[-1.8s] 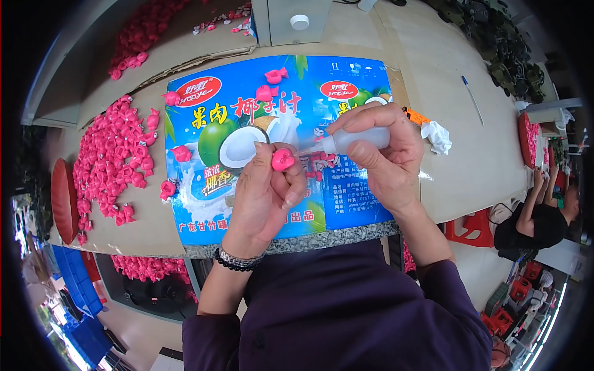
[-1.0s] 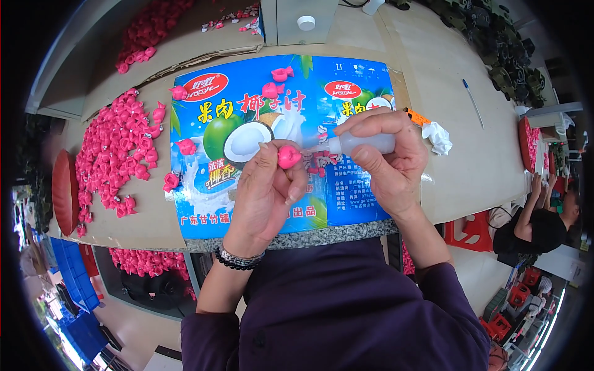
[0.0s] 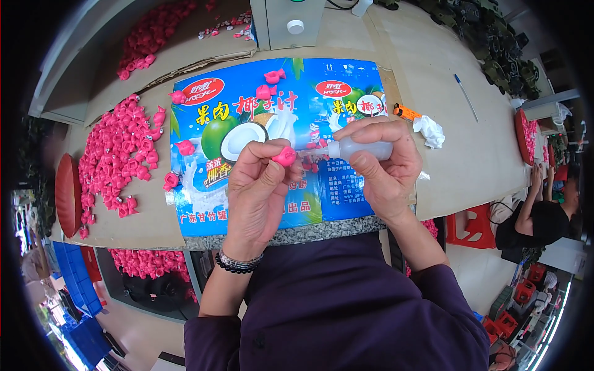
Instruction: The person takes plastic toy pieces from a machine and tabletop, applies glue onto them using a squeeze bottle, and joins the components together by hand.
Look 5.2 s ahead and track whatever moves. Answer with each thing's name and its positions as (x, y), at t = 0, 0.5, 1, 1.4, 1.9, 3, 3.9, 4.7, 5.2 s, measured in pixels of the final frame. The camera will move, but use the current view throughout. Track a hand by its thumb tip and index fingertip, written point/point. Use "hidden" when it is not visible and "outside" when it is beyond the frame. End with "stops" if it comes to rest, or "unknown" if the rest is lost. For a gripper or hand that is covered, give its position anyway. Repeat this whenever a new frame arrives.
translucent glue squeeze bottle: (362, 149) (372, 134) (357, 99) (328, 121) (335, 144) (334, 151) (346, 132) (375, 131) (370, 138)
pink plastic toy body: (284, 156) (282, 155) (266, 176) (276, 181) (278, 163) (293, 171) hidden hidden hidden
pink plastic toy body: (265, 92) (265, 92) (265, 92) (265, 92) (265, 92) (265, 92) (265, 92) (330, 150) (293, 149)
small pink toy part: hidden hidden hidden hidden (299, 151) (301, 167) hidden hidden hidden
left hand: (277, 160)/(280, 151) (276, 162)/(278, 153) (257, 181)/(259, 172) (268, 185)/(270, 177) (271, 166)/(277, 155) (287, 169)/(287, 166) (226, 122)/(214, 110) (340, 164)/(324, 142) (284, 141)/(296, 140)
right hand: (349, 156)/(358, 138) (361, 143)/(376, 121) (332, 112)/(337, 94) (326, 124)/(317, 124) (304, 153)/(306, 146) (297, 173)/(316, 164) (314, 140)/(316, 131) (346, 128)/(356, 128) (354, 148)/(363, 107)

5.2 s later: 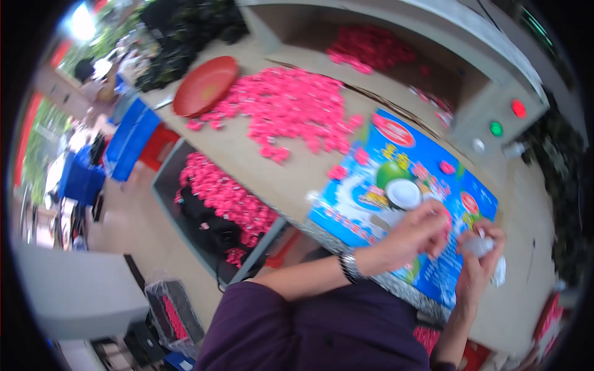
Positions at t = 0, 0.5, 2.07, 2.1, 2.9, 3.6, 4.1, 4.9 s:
translucent glue squeeze bottle: (478, 246) (468, 237) (463, 243) (463, 243) (460, 246) (467, 227) (437, 217) (457, 221)
pink plastic toy body: (446, 224) (420, 222) (430, 226) (430, 226) (429, 225) (419, 224) (418, 234) (417, 235)
left hand: (443, 215)/(445, 219) (410, 202)/(417, 222) (424, 228)/(422, 222) (424, 228)/(422, 222) (421, 238)/(419, 220) (409, 229)/(405, 218) (409, 240)/(404, 227) (410, 241)/(406, 232)
right hand: (467, 246)/(486, 226) (466, 241)/(474, 233) (466, 246)/(469, 238) (465, 246)/(469, 238) (457, 249)/(465, 239) (457, 223)/(467, 222) (442, 220)/(445, 219) (456, 220)/(456, 215)

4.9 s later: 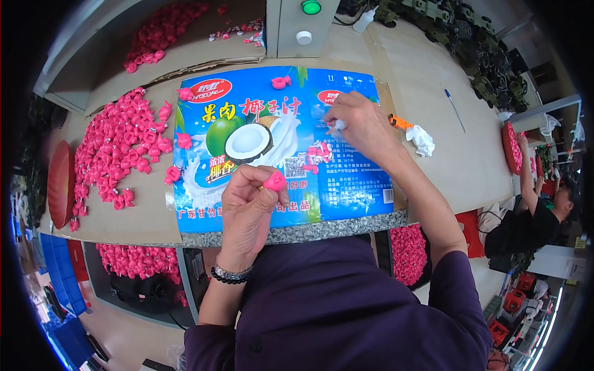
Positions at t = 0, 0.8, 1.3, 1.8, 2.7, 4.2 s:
translucent glue squeeze bottle: (339, 124) (336, 164) (335, 154) (331, 155) (333, 171) (319, 149)
pink plastic toy body: (275, 182) (289, 175) (296, 179) (294, 182) (295, 174) hidden
pink plastic toy body: (279, 83) (279, 83) (279, 83) (279, 83) (279, 83) (274, 158)
left hand: (275, 192)/(270, 182) (287, 178)/(288, 169) (293, 178)/(295, 170) (292, 181)/(294, 174) (290, 174)/(290, 170) (256, 151)/(280, 150)
right hand: (337, 125)/(333, 119) (303, 174)/(309, 166) (303, 186)/(312, 173) (303, 189)/(307, 174) (299, 181)/(308, 173) (297, 167)/(294, 132)

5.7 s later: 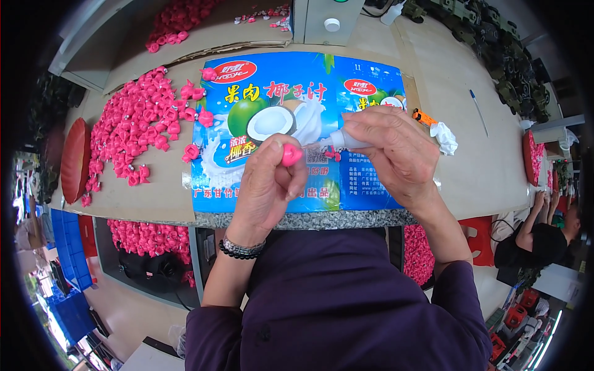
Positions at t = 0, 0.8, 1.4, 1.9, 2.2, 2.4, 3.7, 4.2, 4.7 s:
translucent glue squeeze bottle: (355, 140) (357, 142) (383, 119) (372, 128) (366, 134) (364, 135) (361, 147) (365, 157) (390, 122)
pink plastic toy body: (291, 155) (292, 151) (286, 147) (280, 150) (288, 155) (294, 157) (320, 165) (322, 160) (201, 125)
small pink toy part: hidden hidden hidden hidden hidden (344, 135) (328, 162) hidden hidden
left hand: (273, 137)/(296, 153) (288, 157)/(287, 144) (282, 157)/(280, 144) (272, 155)/(277, 142) (282, 160)/(284, 149) (286, 161)/(290, 148) (318, 167)/(320, 155) (322, 162)/(322, 152) (211, 137)/(205, 121)
right hand: (360, 141)/(354, 127) (363, 144)/(357, 133) (376, 129)/(380, 105) (362, 133)/(362, 125) (359, 137)/(356, 131) (358, 136)/(356, 132) (325, 165)/(334, 157) (325, 161)/(337, 160) (362, 127)/(361, 117)

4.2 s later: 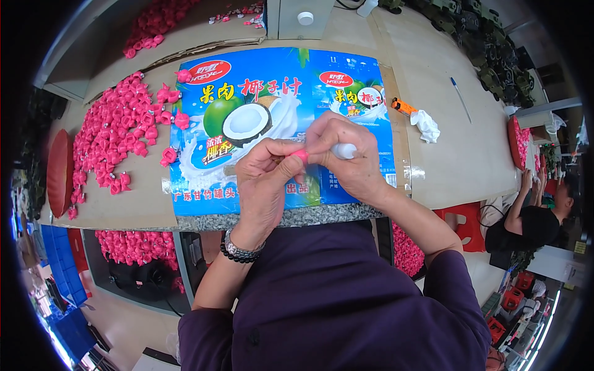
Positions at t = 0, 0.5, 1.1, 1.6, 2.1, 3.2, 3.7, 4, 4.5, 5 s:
translucent glue squeeze bottle: (344, 150) (369, 114) (389, 114) (396, 117) (399, 117) (396, 116) (392, 118) (387, 118) (383, 113) (381, 110)
pink plastic toy body: (300, 157) (179, 129) hidden hidden hidden hidden hidden hidden hidden hidden
left hand: (300, 158)/(299, 149) (189, 141)/(181, 125) (199, 18)/(189, 8) (210, 4)/outside (232, 7)/outside (218, 13)/(210, 7) (216, 16)/(213, 3) (211, 18)/(207, 5) (210, 19)/(200, 17) (223, 27)/(212, 25)
right hand: (303, 158)/(316, 155) (340, 121)/(339, 111) (367, 110)/(370, 107) (370, 115)/(377, 115) (377, 117)/(380, 115) (372, 113)/(376, 113) (368, 117)/(371, 114) (364, 117)/(367, 114) (360, 112)/(365, 110) (359, 109)/(362, 108)

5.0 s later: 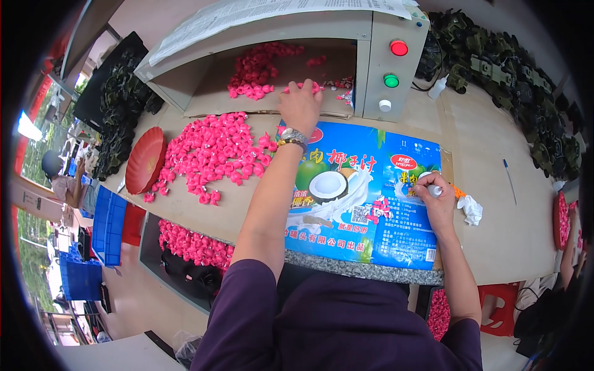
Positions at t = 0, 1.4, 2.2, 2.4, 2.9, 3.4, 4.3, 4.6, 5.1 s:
translucent glue squeeze bottle: (434, 190) (435, 188) (401, 198) (386, 208) (382, 219) (394, 209) stops
handful of pink plastic toy bodies: (303, 89) (347, 164) (345, 169) stops
pink plastic toy body: hidden hidden (315, 199) (329, 205) (355, 218) (342, 212) (342, 215) (341, 208) (343, 210)
left hand: (317, 93)/(308, 88) (348, 183)/(344, 143) (320, 207)/(314, 195) (325, 204)/(328, 199) (355, 220)/(357, 214) (327, 198)/(348, 210) (328, 198)/(347, 215) (334, 205)/(342, 200) (338, 207)/(344, 203)
right hand: (417, 188)/(419, 187) (416, 185)/(419, 183) (391, 208)/(400, 182) (364, 215)/(371, 189) (364, 223)/(371, 208) (397, 214)/(397, 200) (393, 217)/(390, 207) (398, 215)/(399, 205) (393, 217)/(394, 205)

